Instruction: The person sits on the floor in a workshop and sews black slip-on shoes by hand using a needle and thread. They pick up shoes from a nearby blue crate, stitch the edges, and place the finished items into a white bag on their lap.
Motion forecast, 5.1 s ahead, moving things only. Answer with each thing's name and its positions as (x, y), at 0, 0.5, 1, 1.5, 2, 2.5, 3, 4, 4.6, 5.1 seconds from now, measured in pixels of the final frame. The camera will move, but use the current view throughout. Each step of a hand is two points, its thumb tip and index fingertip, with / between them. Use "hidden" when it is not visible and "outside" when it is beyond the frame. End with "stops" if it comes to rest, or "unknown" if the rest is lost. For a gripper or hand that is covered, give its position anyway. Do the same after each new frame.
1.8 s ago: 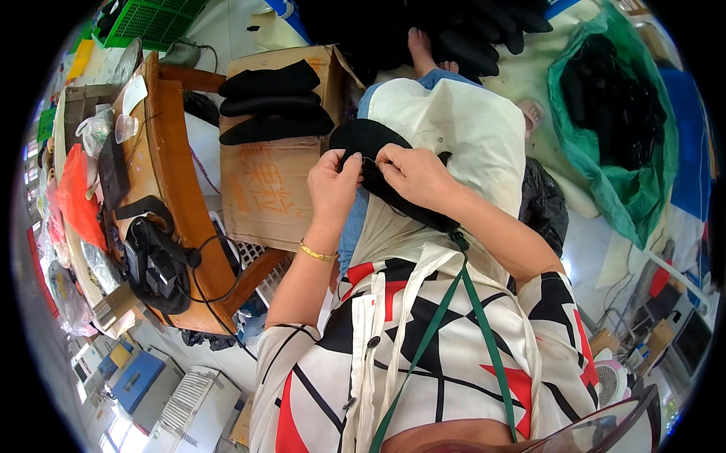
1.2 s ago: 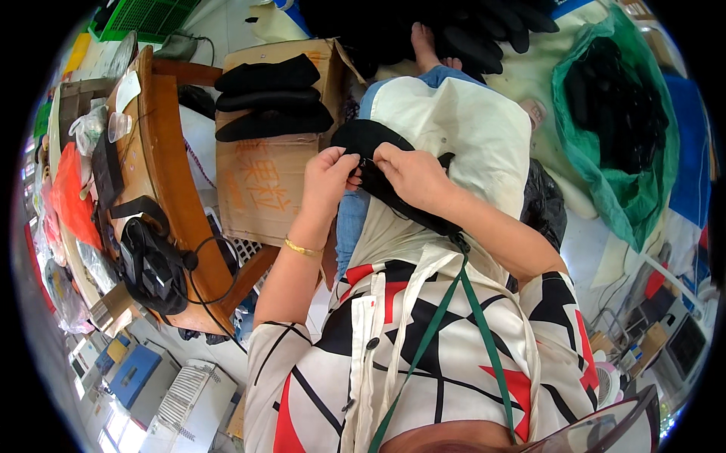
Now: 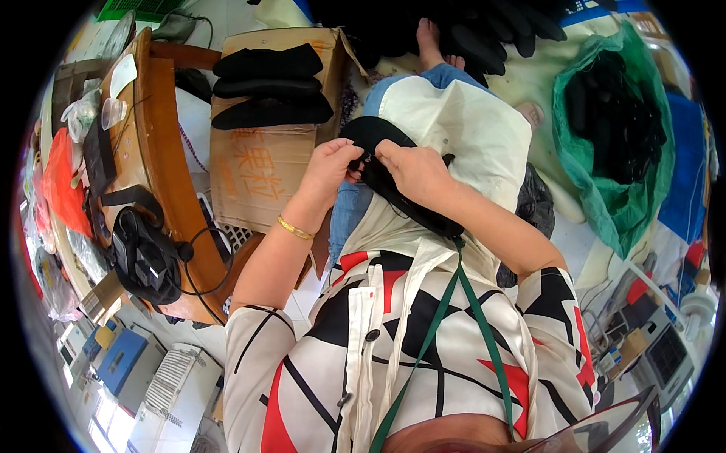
black slip-on shoe: (397, 188) (406, 188) (410, 182) (411, 179) (409, 179) (411, 194) (415, 183) (417, 216) stops
sewing needle with thread: (373, 156) (365, 146) (409, 123) (437, 110) (411, 129) (376, 107) hidden hidden hidden (479, 207)
left hand: (360, 148)/(361, 151) (363, 150)/(366, 152) (371, 148)/(368, 154) (385, 163)/(366, 151) (374, 180)/(377, 162) (382, 161)/(371, 142) (400, 145)/(396, 125) (435, 180)/(442, 171) (453, 189)/(441, 183) (438, 178)/(435, 185)
right hand: (386, 160)/(388, 156) (379, 144)/(378, 141) (409, 102)/(405, 114) (446, 119)/(441, 109) (419, 141)/(420, 139) (381, 115)/(374, 129) (417, 117)/(416, 134) (466, 189)/(462, 205) (462, 208)/(467, 207) (481, 217)/(478, 210)

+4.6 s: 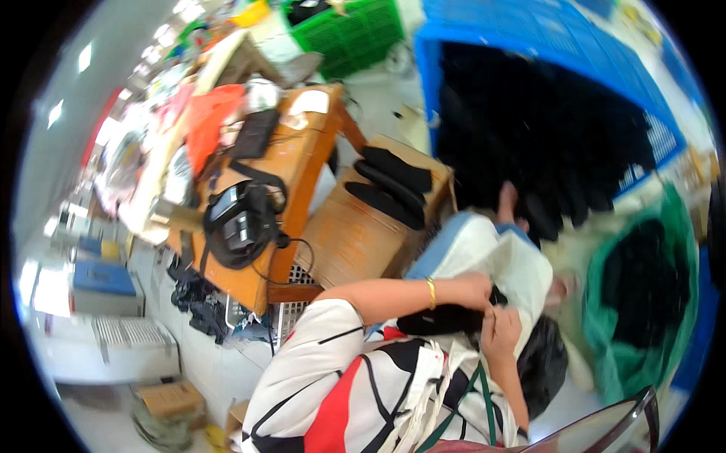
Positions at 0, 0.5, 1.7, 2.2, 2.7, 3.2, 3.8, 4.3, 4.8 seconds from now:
sewing needle with thread: hidden (500, 321) (526, 350) hidden hidden hidden (493, 319) (481, 288) (538, 304)
left hand: (486, 307)/(479, 302) (478, 291)/(474, 296) (466, 282)/(463, 286) (484, 300)/(480, 291) (481, 293)/(479, 285) (487, 290)/(486, 280) (479, 287)/(473, 291) stops
right hand: (489, 311)/(492, 310) (501, 328)/(500, 323) (538, 341)/(534, 341) (546, 337)/(543, 338) (558, 334)/(554, 334) (572, 372)/(573, 371) (496, 331)/(498, 330) (486, 298)/(487, 294) (553, 297)/(548, 297)

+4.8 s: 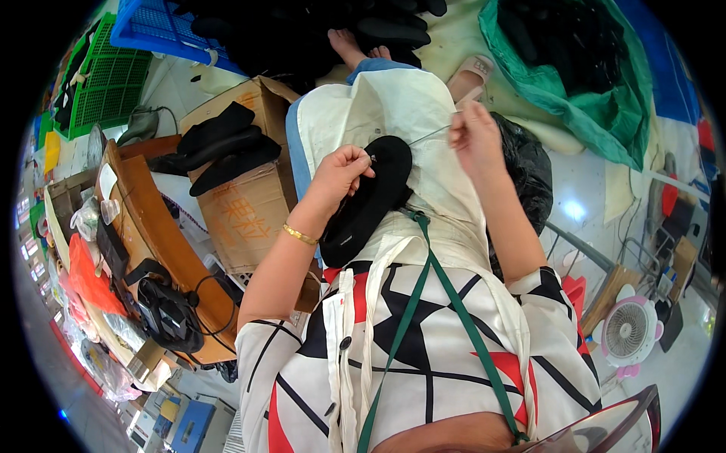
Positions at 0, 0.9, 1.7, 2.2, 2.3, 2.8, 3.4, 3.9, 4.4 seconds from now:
thread snips on green strap: (406, 212) (406, 212) (406, 212) (405, 213) (408, 213) (398, 165) (394, 163) (406, 186) (420, 210)
sewing needle with thread: (454, 123) (475, 115) (402, 161) (407, 166) (407, 166) hidden hidden (415, 164) (515, 136)
left hand: (367, 158)/(369, 162) (378, 167)/(371, 168) (372, 156)/(369, 157) (373, 153)/(372, 156) (373, 153)/(372, 156) (374, 153)/(374, 156) (373, 153)/(374, 155) (380, 176)/(374, 177) (382, 182)/(376, 175)
right hand: (464, 106)/(457, 109) (477, 115)/(475, 120) (411, 171)/(413, 168) (403, 225)/(424, 214) (416, 222)/(427, 211) (400, 173)/(405, 160) (393, 175)/(399, 164) (420, 178)/(419, 172) (525, 134)/(521, 137)

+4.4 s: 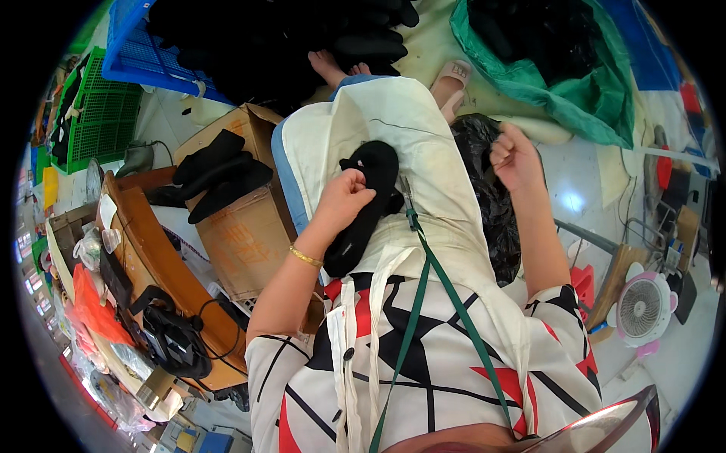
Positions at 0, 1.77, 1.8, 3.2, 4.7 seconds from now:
black slip-on shoe: (364, 211) (345, 222) (344, 222) hidden hidden
sewing needle with thread: (497, 129) (375, 191) (373, 191) (460, 144) (418, 162)
left hand: (372, 191)/(366, 185) (357, 210)/(355, 212) (357, 210)/(355, 212) (376, 196)/(371, 165) (365, 185)/(347, 161)
right hand: (506, 125)/(503, 129) (372, 219)/(383, 211) (371, 219)/(381, 212) (453, 151)/(443, 160) (417, 177)/(418, 174)

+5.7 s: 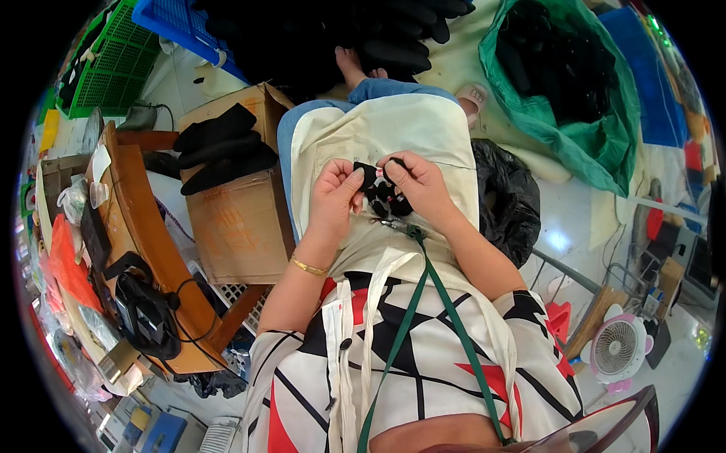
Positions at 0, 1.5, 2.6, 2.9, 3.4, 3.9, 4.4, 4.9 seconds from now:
small black bow: (379, 173) hidden (383, 225) (382, 227) (387, 236) (394, 236) (394, 237) (367, 232)
sewing needle with thread: (385, 165) hidden (391, 251) (389, 252) (389, 260) (391, 260) (390, 260) hidden
left hand: (362, 171)/(356, 172) (366, 232)/(369, 234) (376, 263)/(381, 253) unknown
right hand: (391, 164)/(382, 163) (371, 223)/(373, 219) (412, 254)/(401, 246) (414, 256)/(399, 249) (406, 263)/(395, 260) (403, 263)/(399, 263) (402, 262)/(397, 264) (392, 254)/(390, 247)

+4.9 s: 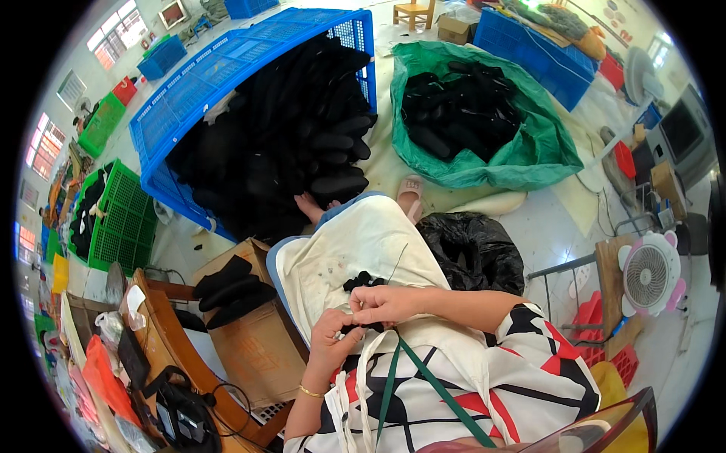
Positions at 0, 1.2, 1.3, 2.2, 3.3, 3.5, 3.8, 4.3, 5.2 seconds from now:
black slip-on shoe: (242, 306) (242, 306) (242, 306) (242, 306) (272, 312) (284, 298) (298, 290) (312, 314) (317, 315)
small black bow: (361, 326) (345, 301) (344, 299) (340, 295) (326, 302) (325, 288) (323, 278) (312, 260) hidden
left hand: (363, 331)/(359, 323) (353, 321)/(348, 309) (340, 308)/(337, 301) (320, 297)/(317, 293) (258, 293)/(266, 292) (265, 287)/(271, 285) (300, 280)/(309, 277) (319, 290)/(331, 302) (313, 296)/(317, 298)
right hand: (356, 312)/(360, 314) (356, 334)/(355, 334) (364, 306)/(366, 311) (349, 281)/(352, 285) (329, 284)/(332, 286) (325, 281)/(324, 281) (333, 271)/(330, 266) (323, 254)/(324, 254) (409, 217)/(406, 215)

